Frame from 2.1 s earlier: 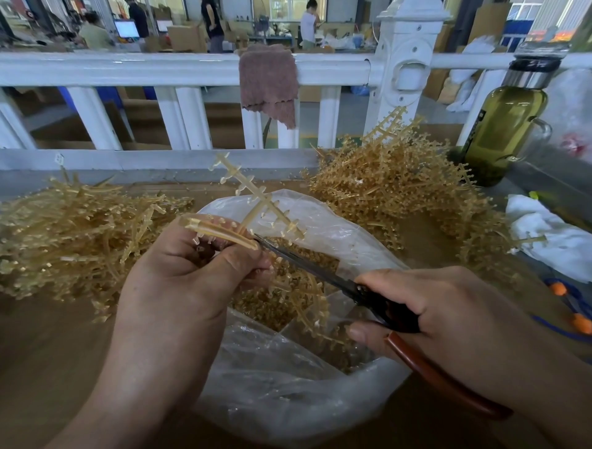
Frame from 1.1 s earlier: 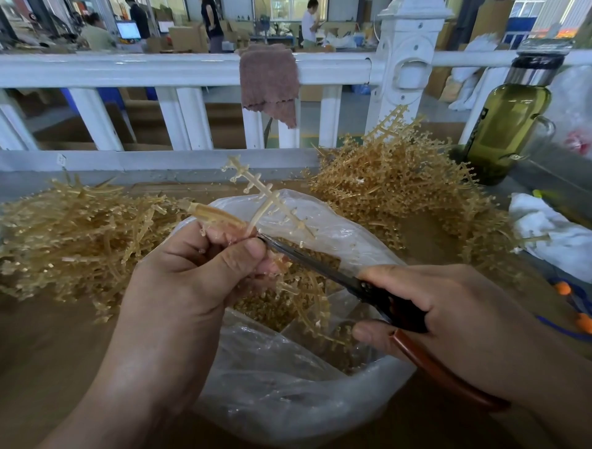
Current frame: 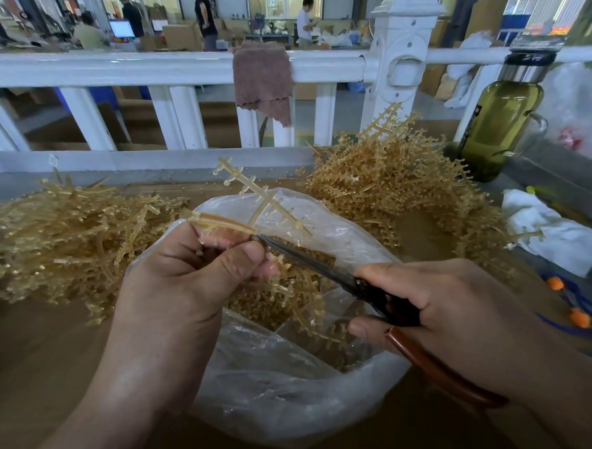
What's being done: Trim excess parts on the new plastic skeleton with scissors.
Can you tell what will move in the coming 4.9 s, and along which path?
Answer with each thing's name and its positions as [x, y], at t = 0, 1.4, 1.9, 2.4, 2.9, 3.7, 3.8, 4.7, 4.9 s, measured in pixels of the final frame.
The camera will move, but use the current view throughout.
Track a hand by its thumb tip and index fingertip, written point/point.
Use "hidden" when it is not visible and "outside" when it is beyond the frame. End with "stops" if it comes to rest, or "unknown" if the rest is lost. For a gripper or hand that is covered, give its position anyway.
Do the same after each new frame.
amber branched plastic skeleton: [251, 228] [246, 231] [244, 231] [250, 236] [242, 228] [257, 237] [255, 238] [265, 241] [267, 242]
left hand: [264, 251]/[257, 250] [259, 260]/[240, 248] [257, 242]/[248, 243] [243, 246]/[232, 250] [228, 238]/[215, 244] [253, 234]/[254, 246] [244, 234]/[250, 250] [255, 243]/[258, 253] [257, 248]/[258, 253]
right hand: [349, 324]/[363, 312] [347, 326]/[370, 318] [343, 325]/[371, 321] [350, 333]/[329, 291] [356, 329]/[344, 304] [342, 322]/[341, 288] [340, 321]/[337, 287] [345, 322]/[338, 293] [345, 318]/[344, 293]

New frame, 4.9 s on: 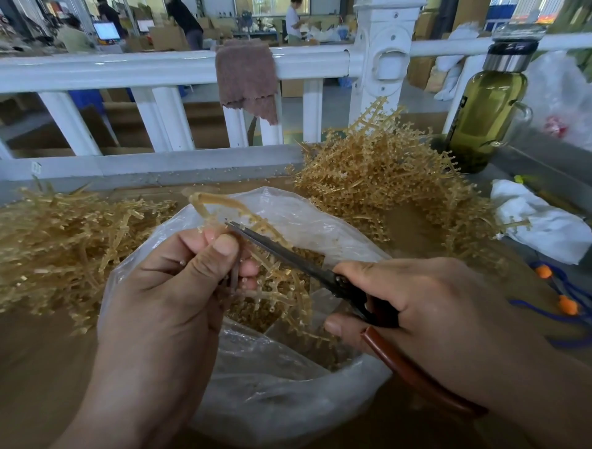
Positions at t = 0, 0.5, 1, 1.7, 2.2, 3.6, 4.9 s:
black scissors with red-brown handles: [351, 291] [349, 289] [350, 288] [350, 289] [352, 292] [343, 290] [339, 296]
amber branched plastic skeleton: [244, 243] [243, 242] [239, 241] [241, 243] [240, 244] [232, 247] [238, 249]
left hand: [231, 251]/[237, 255] [231, 239]/[237, 252] [228, 237]/[238, 247] [226, 241]/[239, 250] [222, 243]/[229, 261] [220, 245]/[227, 246] [223, 245]/[228, 254]
right hand: [329, 317]/[330, 291] [327, 320]/[327, 292] [327, 326]/[324, 280] [330, 316]/[333, 290] [333, 315]/[335, 304] [323, 325]/[329, 297] [314, 327]/[326, 303]

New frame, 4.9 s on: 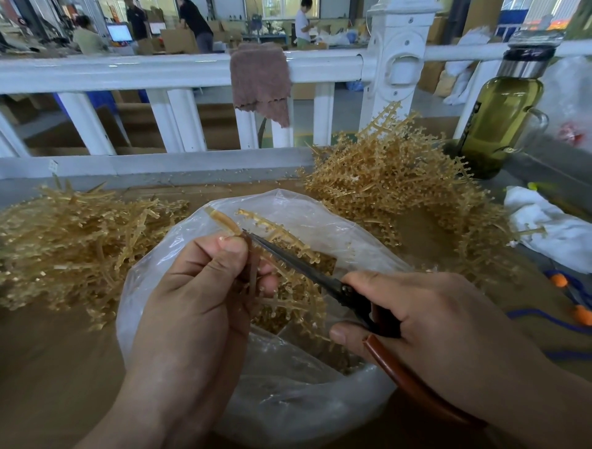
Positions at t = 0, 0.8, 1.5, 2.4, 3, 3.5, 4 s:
black scissors with red-brown handles: [355, 299] [353, 300] [359, 296] [358, 296] [382, 273] [406, 250] [391, 269]
amber branched plastic skeleton: [255, 250] [254, 250] [267, 250] [264, 250] [317, 257] [332, 258] [290, 242]
left hand: [241, 246]/[246, 255] [242, 246]/[242, 261] [261, 245]/[262, 257] [251, 252]/[254, 264] [320, 272]/[314, 271] [362, 328]/[332, 304] [277, 270]/[279, 276]
right hand: [332, 330]/[341, 306] [331, 336]/[348, 319] [336, 324]/[345, 304] [333, 328]/[358, 321] unknown

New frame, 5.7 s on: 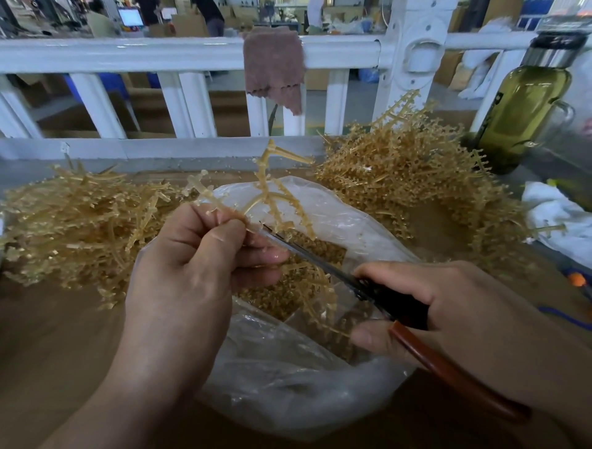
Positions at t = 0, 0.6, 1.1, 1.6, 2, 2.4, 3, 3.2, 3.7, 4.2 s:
black scissors with red-brown handles: [373, 293] [369, 293] [386, 288] [385, 287] [365, 300] [370, 290] [368, 291] [369, 291] [372, 293] [371, 296]
amber branched plastic skeleton: [253, 204] [262, 206] [240, 182] [249, 188] [253, 187] [260, 187] [254, 186] stops
left hand: [232, 221]/[244, 231] [259, 233]/[255, 237] [231, 207]/[252, 220] [233, 209]/[240, 205] [238, 210]/[250, 200] [237, 211]/[261, 202] [235, 209]/[264, 196] [233, 209]/[256, 195] stops
right hand: [354, 335]/[350, 300] [351, 325]/[346, 295] [361, 308]/[352, 294] [371, 317]/[358, 290] [345, 342]/[346, 297] [347, 331]/[352, 291] [345, 335]/[348, 291] [345, 336]/[345, 293] [348, 330]/[366, 311] [345, 329]/[375, 320]

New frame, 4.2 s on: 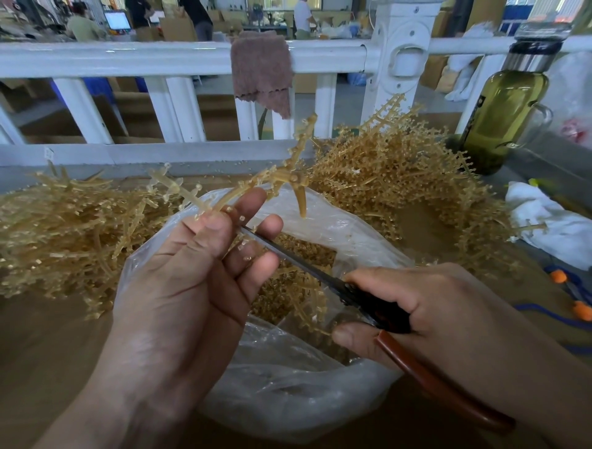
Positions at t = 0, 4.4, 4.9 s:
left hand: [218, 211]/[245, 198] [223, 216]/[246, 212] [221, 211]/[250, 203]
right hand: [332, 331]/[363, 321] [343, 330]/[328, 319] unknown

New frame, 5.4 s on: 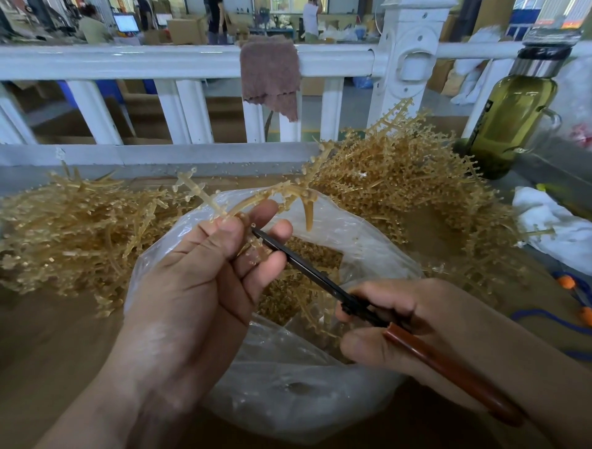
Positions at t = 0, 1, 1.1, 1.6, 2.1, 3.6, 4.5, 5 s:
black scissors with red-brown handles: [361, 310] [361, 302] [361, 303] [363, 304] [362, 304] [359, 294] [362, 300] [365, 292]
amber branched plastic skeleton: [253, 199] [257, 203] [256, 203] [259, 202] [263, 205] [274, 211] [268, 214] [284, 234]
left hand: [236, 216]/[268, 209] [238, 218]/[264, 214] [235, 219]/[265, 209] [239, 218]/[264, 212] [242, 223]/[265, 216] [242, 227]/[258, 228] [242, 227]/[257, 230] [257, 242]/[266, 247]
right hand: [353, 332]/[334, 321] [337, 327]/[360, 318] [335, 331]/[357, 320] [336, 330]/[358, 321] [337, 329]/[352, 321] [337, 320]/[347, 304] [339, 338]/[349, 313] [352, 330]/[324, 274]

